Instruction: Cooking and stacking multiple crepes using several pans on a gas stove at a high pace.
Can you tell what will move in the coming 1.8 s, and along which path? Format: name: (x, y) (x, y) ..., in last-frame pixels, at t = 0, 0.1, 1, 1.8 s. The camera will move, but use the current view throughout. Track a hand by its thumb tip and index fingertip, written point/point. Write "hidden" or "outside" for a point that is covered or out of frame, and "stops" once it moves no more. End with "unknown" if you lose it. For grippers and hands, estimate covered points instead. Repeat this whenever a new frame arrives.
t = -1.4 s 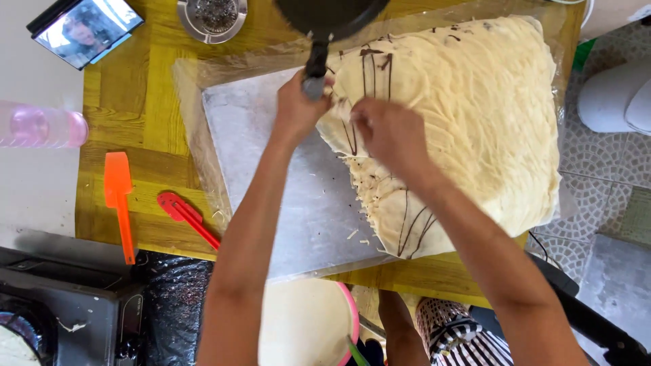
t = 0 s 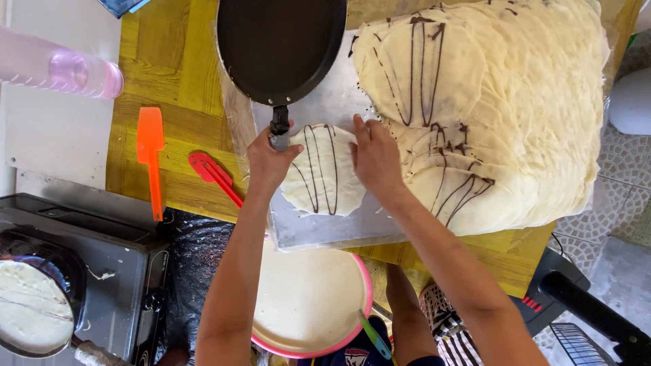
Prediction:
black frying pan: (281, 43) (283, 43) outside outside
round crepe with chocolate stripes: (323, 170) (321, 170) (426, 79) (385, 37)
left hand: (305, 149)/(291, 131) (307, 150)/(292, 129) (400, 54)/(378, 27) (181, 354)/(176, 348)
right hand: (352, 143)/(357, 116) (342, 145)/(347, 132) (478, 67)/(504, 21) (303, 267)/(293, 246)

